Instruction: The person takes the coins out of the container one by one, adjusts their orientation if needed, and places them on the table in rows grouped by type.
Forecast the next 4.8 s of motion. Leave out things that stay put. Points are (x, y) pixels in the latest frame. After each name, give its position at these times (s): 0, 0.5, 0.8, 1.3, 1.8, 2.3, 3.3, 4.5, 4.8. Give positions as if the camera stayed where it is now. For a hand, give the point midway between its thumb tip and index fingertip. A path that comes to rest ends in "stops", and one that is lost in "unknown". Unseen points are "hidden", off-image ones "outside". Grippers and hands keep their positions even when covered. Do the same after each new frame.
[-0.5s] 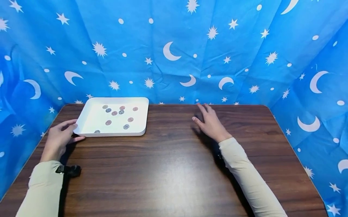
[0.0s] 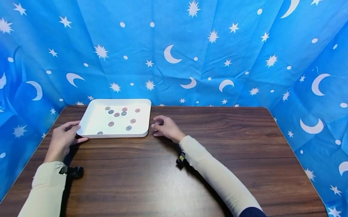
white rectangular tray: (115, 118) (116, 118) (118, 118) (127, 118) (139, 119) (149, 119) (166, 120) (178, 122) (178, 119)
copper coin: (111, 124) (111, 124) (114, 124) (122, 124) (134, 125) (143, 125) (159, 126) (170, 128) (171, 125)
silver coin: (99, 133) (99, 133) (103, 133) (112, 134) (124, 134) (134, 134) (151, 135) (162, 137) (163, 134)
copper coin: (117, 115) (117, 115) (120, 115) (127, 115) (138, 115) (147, 116) (162, 117) (173, 118) (174, 116)
silver coin: (129, 128) (129, 128) (132, 128) (140, 128) (152, 128) (160, 128) (177, 130) (188, 132) (189, 129)
left hand: (73, 122) (75, 122) (78, 123) (87, 124) (100, 124) (110, 124) (127, 126) (140, 128) (140, 124)
right hand: (146, 122) (142, 121) (145, 121) (153, 122) (164, 122) (173, 122) (190, 124) (202, 125) (202, 123)

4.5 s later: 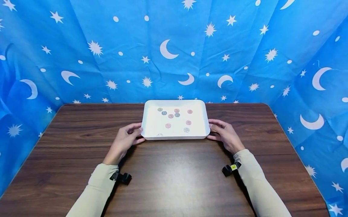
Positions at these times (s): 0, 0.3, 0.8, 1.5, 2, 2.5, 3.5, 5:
copper coin: (168, 125) (169, 123) (169, 121) (169, 121) (169, 119) (169, 118) (155, 114) (129, 142)
left hand: (137, 126) (137, 122) (137, 120) (160, 118) (163, 119) (164, 117) (150, 114) (123, 142)

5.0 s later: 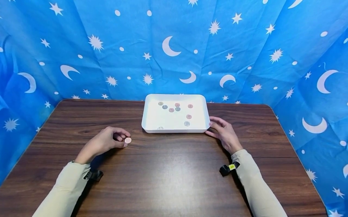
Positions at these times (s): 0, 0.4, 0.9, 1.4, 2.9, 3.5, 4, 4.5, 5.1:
silver coin: (160, 128) (160, 128) (160, 128) (160, 128) (167, 119) (167, 118) (167, 118) (158, 115) (135, 133)
left hand: (122, 140) (122, 140) (126, 130) (148, 119) (161, 119) (161, 118) (161, 118) (152, 115) (130, 133)

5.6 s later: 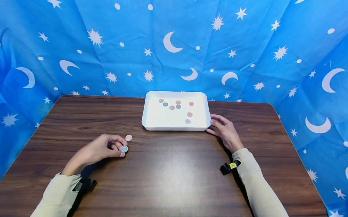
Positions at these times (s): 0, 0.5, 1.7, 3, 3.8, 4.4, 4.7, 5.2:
silver coin: (124, 149) (123, 156) (124, 156) hidden hidden hidden hidden hidden
left hand: (120, 148) (119, 155) (119, 152) (160, 104) (167, 113) stops

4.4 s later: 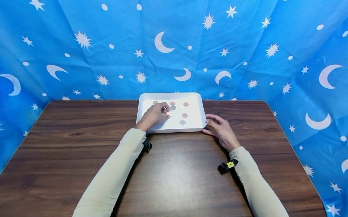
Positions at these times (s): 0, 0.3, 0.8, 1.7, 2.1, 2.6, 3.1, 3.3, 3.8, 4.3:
copper coin: (169, 114) (168, 114) (168, 114) (148, 120) (138, 131) (137, 139) (139, 141) (139, 141) (140, 142) (143, 142)
left hand: (162, 114) (162, 113) (161, 114) (143, 121) (132, 130) (131, 138) (132, 141) (131, 140) (131, 140) (135, 140)

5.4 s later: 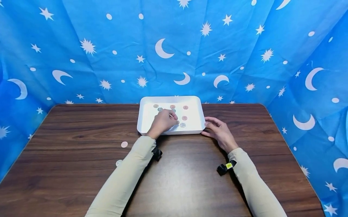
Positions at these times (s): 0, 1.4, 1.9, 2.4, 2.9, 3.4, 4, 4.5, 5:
silver coin: (182, 125) (172, 119) (170, 119) (173, 124) (169, 120) (167, 118) (155, 119) (145, 126) (134, 146)
left hand: (170, 121) (165, 119) (163, 120) (165, 123) (162, 119) (161, 119) (148, 118) (139, 126) (128, 146)

